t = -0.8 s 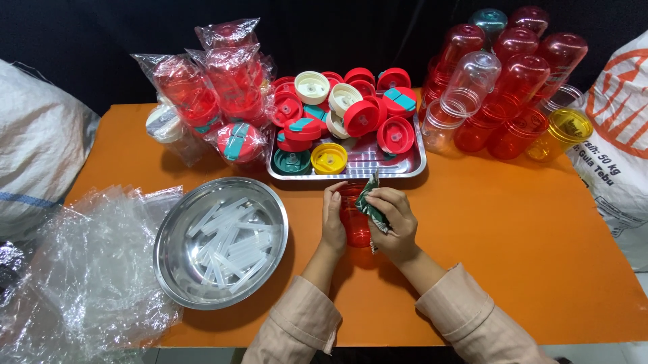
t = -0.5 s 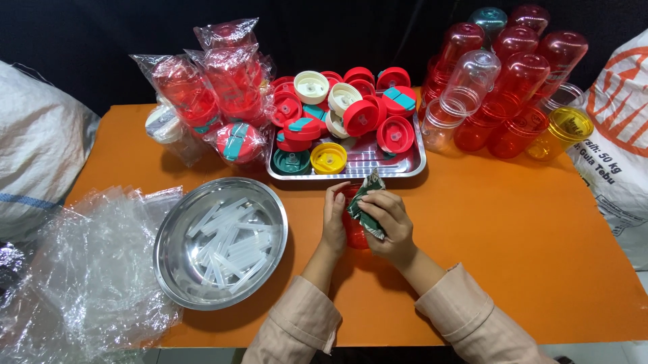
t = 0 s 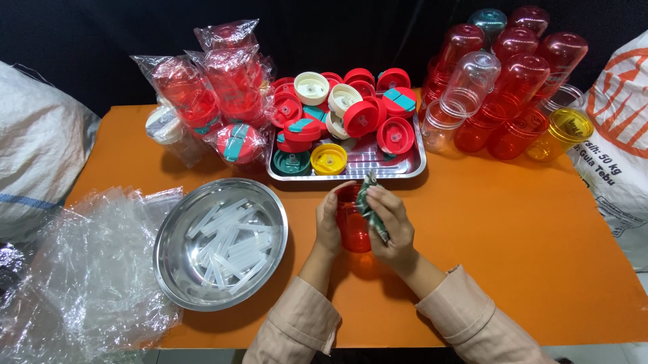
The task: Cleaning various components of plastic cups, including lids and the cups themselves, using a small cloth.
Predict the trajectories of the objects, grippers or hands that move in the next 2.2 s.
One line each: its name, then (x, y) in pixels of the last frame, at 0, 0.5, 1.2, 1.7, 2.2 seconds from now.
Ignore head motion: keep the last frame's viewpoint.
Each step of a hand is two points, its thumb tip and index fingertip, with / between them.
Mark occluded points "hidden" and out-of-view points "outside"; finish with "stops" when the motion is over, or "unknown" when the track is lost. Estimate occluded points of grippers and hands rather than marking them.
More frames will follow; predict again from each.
red translucent plastic cup: (354, 218) (362, 216) (362, 215) (360, 217) (363, 238)
small green patterned cloth: (371, 209) (386, 197) (387, 195) (380, 200) (376, 210)
left hand: (333, 194)/(354, 180) (356, 212)/(351, 181) (353, 204)/(359, 182) (347, 205)/(359, 180) (352, 197)/(383, 195)
right hand: (369, 222)/(365, 200) (380, 210)/(377, 180) (371, 213)/(379, 185) (381, 214)/(374, 188) (388, 227)/(358, 198)

